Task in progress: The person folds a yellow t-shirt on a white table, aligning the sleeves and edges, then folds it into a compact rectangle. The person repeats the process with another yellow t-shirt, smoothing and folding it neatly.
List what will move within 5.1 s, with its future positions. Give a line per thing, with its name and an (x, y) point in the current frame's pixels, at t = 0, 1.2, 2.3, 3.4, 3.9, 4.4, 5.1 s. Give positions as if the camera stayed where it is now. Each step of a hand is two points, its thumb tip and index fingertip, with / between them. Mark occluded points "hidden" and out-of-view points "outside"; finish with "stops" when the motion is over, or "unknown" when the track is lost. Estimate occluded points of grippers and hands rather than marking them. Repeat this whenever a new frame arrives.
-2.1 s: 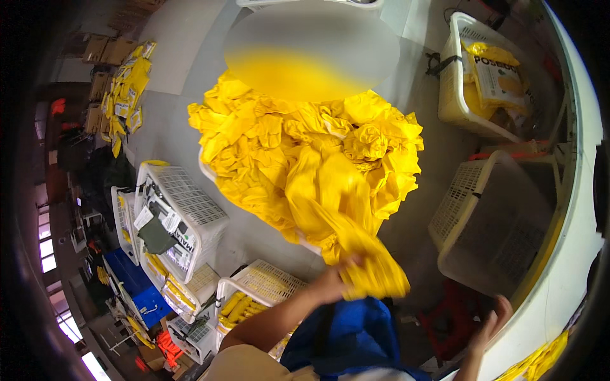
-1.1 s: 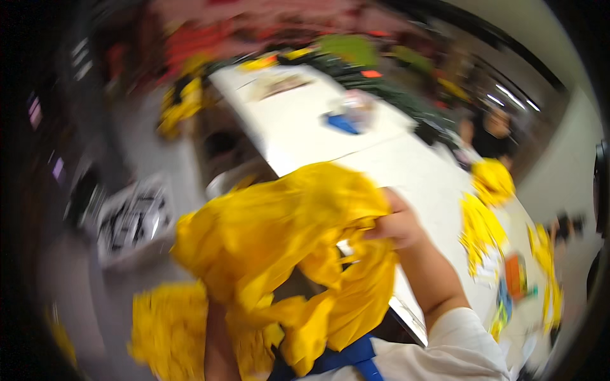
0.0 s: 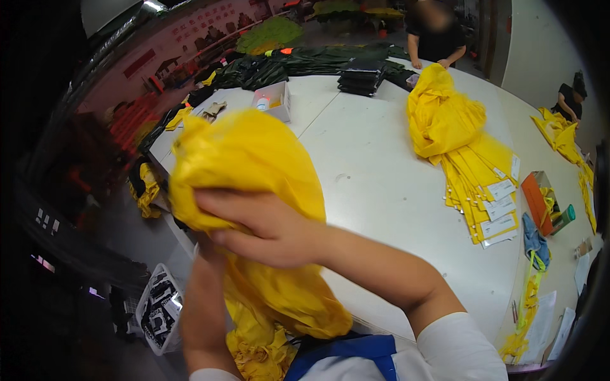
yellow garment: (262, 205) (257, 156) (267, 171) stops
yellow garment: (442, 114) (411, 82) (398, 244) (409, 255) (413, 247) (420, 253) (396, 233)
left hand: (225, 185)/(186, 160) (302, 174)/(298, 152) (329, 250)/(321, 224) (284, 236)/(287, 232) (329, 206)/(331, 196) (350, 199)/(355, 185) (293, 169)/(293, 162)
right hand: (222, 244)/(191, 200) (464, 116)/(460, 114) (513, 238)/(519, 235) (480, 331)/(497, 328) (517, 297)/(518, 291) (513, 324)/(513, 320) (558, 290)/(556, 286)

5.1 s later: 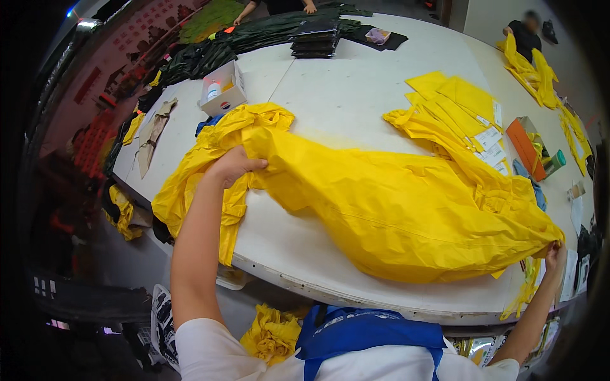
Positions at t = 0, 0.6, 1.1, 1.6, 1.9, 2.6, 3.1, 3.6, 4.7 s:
yellow garment: (400, 210) (385, 194) (421, 181) outside (392, 134) (428, 210) (425, 202) (416, 192) (453, 211)
left hand: (266, 156)/(264, 146) (151, 143)/(163, 131) (226, 77)/(227, 81) (110, 74)/(119, 61) (208, 165)/(213, 164) (385, 251)/(385, 227) (410, 263)/(410, 242) (421, 275)/(418, 257) (417, 267)/(418, 246)
right hand: (562, 240)/(560, 236) (579, 254)/(577, 256) (577, 158)/(571, 153) unknown

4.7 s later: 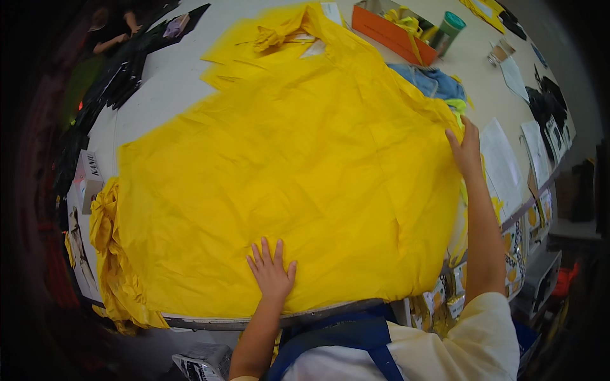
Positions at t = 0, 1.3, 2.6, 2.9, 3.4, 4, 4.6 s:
yellow garment: (291, 186) (285, 209) (252, 197) (223, 211) (196, 243) (190, 261) (244, 251)
left hand: (293, 262)/(279, 242) (370, 290)/(374, 276) (237, 267)/(238, 263) (214, 263)/(213, 261) (245, 290)/(234, 275) (233, 310)/(225, 292) (262, 291)/(249, 261)
right hand: (449, 137)/(465, 122) (340, 308)/(336, 294) (366, 259)/(360, 247) (349, 271)/(345, 263) (261, 278)/(254, 267) (291, 283)/(275, 277) (336, 273)/(330, 255)

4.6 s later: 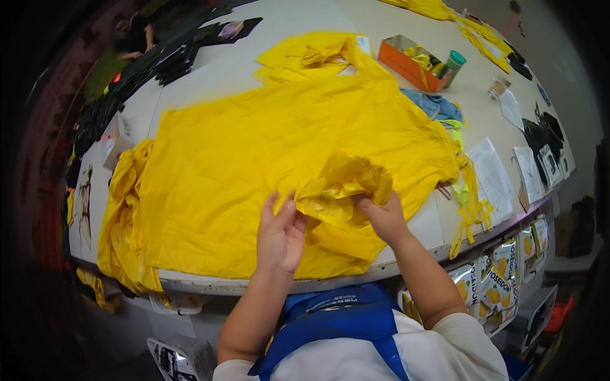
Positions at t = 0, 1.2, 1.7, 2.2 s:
small thread snips: (443, 191) (365, 225) (404, 213) (376, 229)
left hand: (296, 206)/(290, 185) (344, 209)/(347, 212) (330, 209)/(339, 205) (335, 213)/(344, 208)
right hand: (356, 201)/(352, 187) (363, 223)/(362, 209) (398, 218)/(390, 212) (376, 238)/(379, 213)

